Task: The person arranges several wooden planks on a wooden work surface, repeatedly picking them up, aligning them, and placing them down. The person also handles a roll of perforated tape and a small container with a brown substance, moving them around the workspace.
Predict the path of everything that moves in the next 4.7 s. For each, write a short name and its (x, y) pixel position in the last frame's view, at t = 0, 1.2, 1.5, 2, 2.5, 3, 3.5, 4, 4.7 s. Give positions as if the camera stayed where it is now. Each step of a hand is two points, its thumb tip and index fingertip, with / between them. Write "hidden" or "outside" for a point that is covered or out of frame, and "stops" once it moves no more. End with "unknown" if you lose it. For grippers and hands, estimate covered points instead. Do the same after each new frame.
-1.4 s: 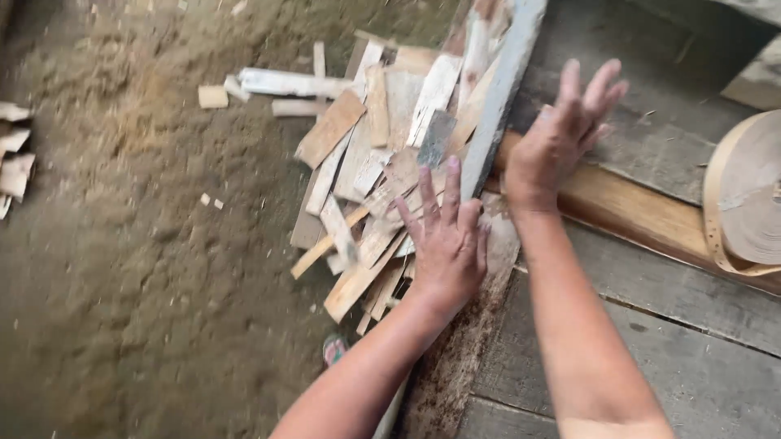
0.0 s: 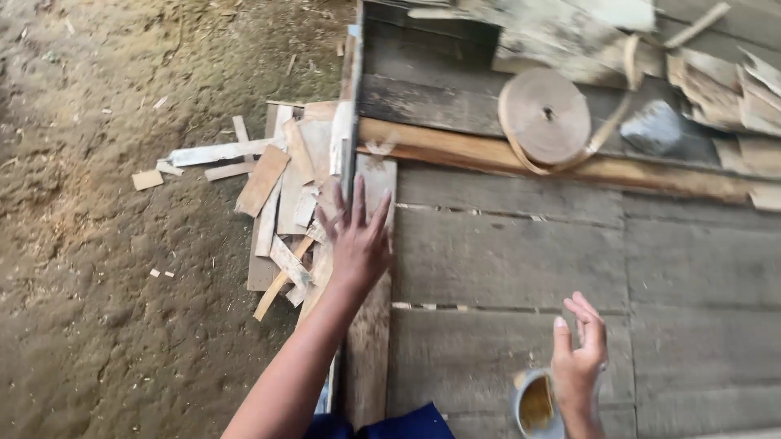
plastic cup of brown paste: (538, 404) (538, 404) (538, 404) (538, 404) (542, 404) (610, 424) outside (714, 425) outside
left hand: (386, 228)/(391, 192) outside outside outside/(517, 432) (517, 406)/(510, 383) (595, 433)/(590, 403) outside (712, 437)/(696, 407) outside
right hand: (563, 322)/(568, 305) outside outside outside/(586, 426) (572, 419)/(569, 405) outside/(642, 417) outside outside/(767, 429) outside

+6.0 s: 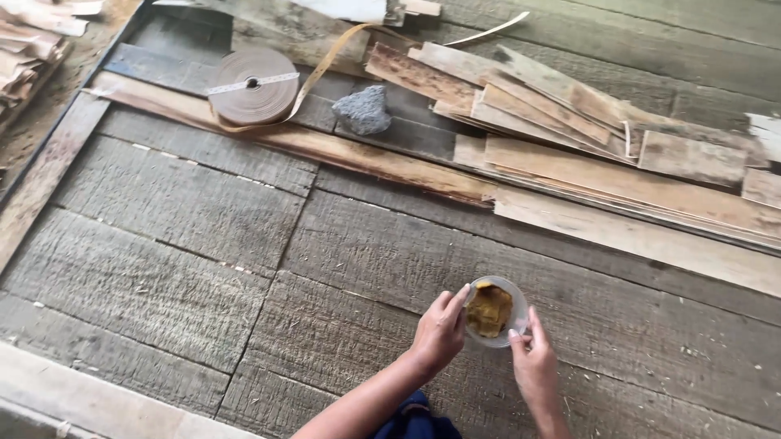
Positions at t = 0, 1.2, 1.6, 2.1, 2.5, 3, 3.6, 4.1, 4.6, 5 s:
plastic cup of brown paste: (493, 311) (270, 331) (169, 284) stops
roll of perforated tape: (253, 85) (253, 85) (253, 85) (253, 85) (260, 85) (249, 83) (184, 206) (212, 221) (221, 209) (215, 203)
left hand: (464, 311)/(468, 286) (216, 350)/(215, 316) (123, 269)/(126, 243) (203, 127)/(203, 108) (221, 92)/(216, 81) (195, 80)/(198, 66) (129, 172)/(159, 167) (176, 169)/(191, 163) (130, 191)/(141, 180) (140, 239)/(148, 195)
right hand: (512, 332)/(536, 307) (300, 333)/(309, 323) (178, 242)/(200, 224) (281, 112)/(311, 104) (290, 79)/(308, 71) (277, 63)/(288, 56) (206, 191)/(227, 175) (233, 209)/(249, 206) (243, 200)/(259, 192) (156, 229)/(170, 214)

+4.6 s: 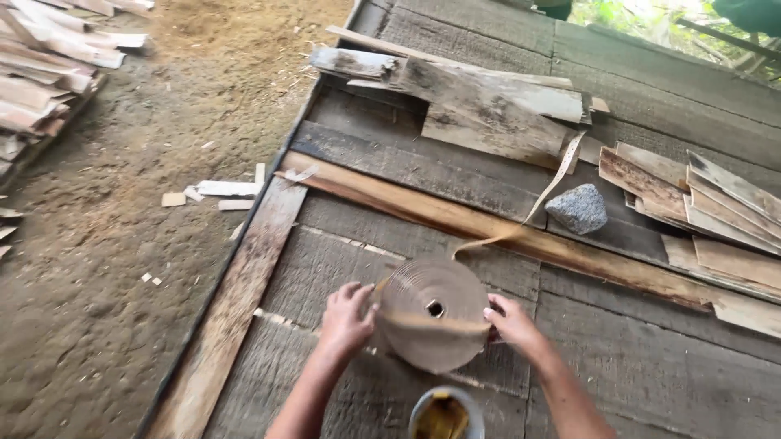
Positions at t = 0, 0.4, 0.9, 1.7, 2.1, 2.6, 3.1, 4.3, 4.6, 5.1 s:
bundle of thin weathered planks: (470, 95) (470, 95) (470, 95) (470, 95) (470, 95) (470, 95) (453, 100) (454, 103) (442, 85) (426, 80)
long light-brown thin plank: (449, 59) (449, 59) (449, 59) (449, 59) (449, 59) (449, 59) (450, 56) (449, 73) (428, 57) (424, 59)
left hand: (374, 307)/(371, 288) (369, 358)/(365, 302) (335, 330)/(353, 302) (316, 345)/(335, 317) (304, 317)/(342, 312) (372, 146)/(382, 152) (422, 56)/(420, 58) (421, 87)/(425, 86) (414, 70)/(415, 72) (398, 74)/(405, 79)
right hand: (482, 310)/(484, 296) (413, 353)/(415, 331) (290, 369)/(323, 354) (278, 348)/(338, 336) (282, 333)/(313, 327) (389, 137)/(399, 147) (478, 137)/(469, 163) (461, 119)/(455, 131) (449, 97)/(444, 104) (441, 87)/(437, 91)

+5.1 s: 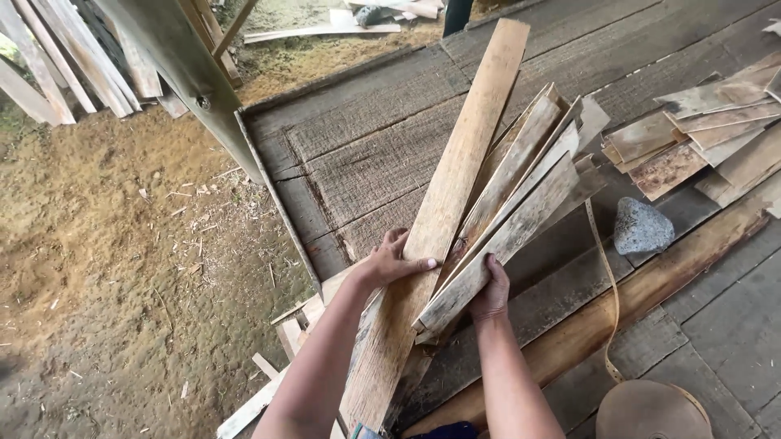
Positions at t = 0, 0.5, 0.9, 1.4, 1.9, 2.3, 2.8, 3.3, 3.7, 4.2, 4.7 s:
roll of perforated tape: (653, 413) (653, 413) (653, 413) (653, 413) (653, 413) (653, 413) (653, 413) (653, 413) (653, 413) (653, 413) (643, 429)
bundle of thin weathered planks: (458, 244) (495, 263) (600, 411) outside outside outside outside outside outside outside outside
long light-brown thin plank: (436, 226) (462, 270) outside outside outside outside outside outside outside outside outside
left hand: (432, 265)/(411, 240) (456, 314)/(432, 252) outside/(589, 394) outside outside outside outside outside outside outside outside
right hand: (488, 248)/(481, 249) (521, 297)/(518, 299) outside outside outside outside outside outside outside outside (708, 424)/(716, 424)

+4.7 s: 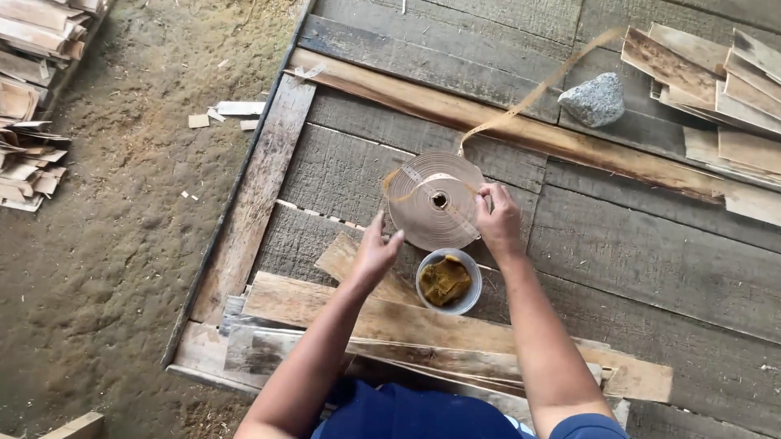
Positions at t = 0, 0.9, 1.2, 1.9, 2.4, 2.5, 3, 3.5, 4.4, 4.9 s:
roll of perforated tape: (438, 200) (483, 179) (611, 217) outside outside outside outside outside outside outside
left hand: (407, 234)/(386, 210) (438, 173)/(418, 151) (479, 227)/(482, 217) (685, 355)/(683, 391) outside outside outside outside (420, 321)/(417, 296) (550, 376)/(566, 360)
right hand: (476, 198)/(480, 197) (509, 182)/(531, 169) (634, 253)/(662, 258) outside outside outside outside outside (499, 323)/(506, 293) (723, 427)/(743, 429)

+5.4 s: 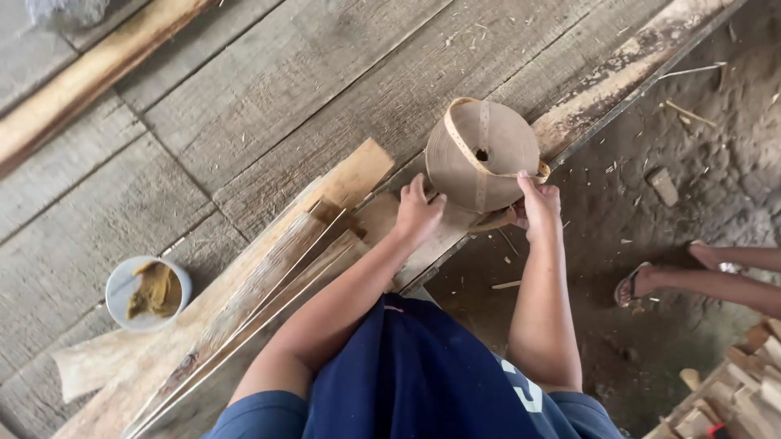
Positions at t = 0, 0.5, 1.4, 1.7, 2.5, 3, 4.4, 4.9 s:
plastic cup of brown paste: (148, 293) (148, 293) (148, 293) (148, 293) (148, 293) (148, 293) (171, 352) (147, 334)
roll of perforated tape: (482, 156) (490, 147) outside outside outside outside hidden hidden
long light-brown thin plank: (232, 293) (232, 293) (232, 293) hidden hidden hidden (101, 246) (156, 241)
left hand: (452, 203)/(426, 178) (468, 165)/(449, 162) (26, 209)/(31, 204) outside outside outside (144, 372)/(149, 350) (125, 352)/(127, 335)
right hand: (522, 172)/(533, 189) (520, 175)/(533, 186) (82, 132)/(91, 120) outside outside outside (160, 229)/(158, 205) (213, 237)/(174, 215)

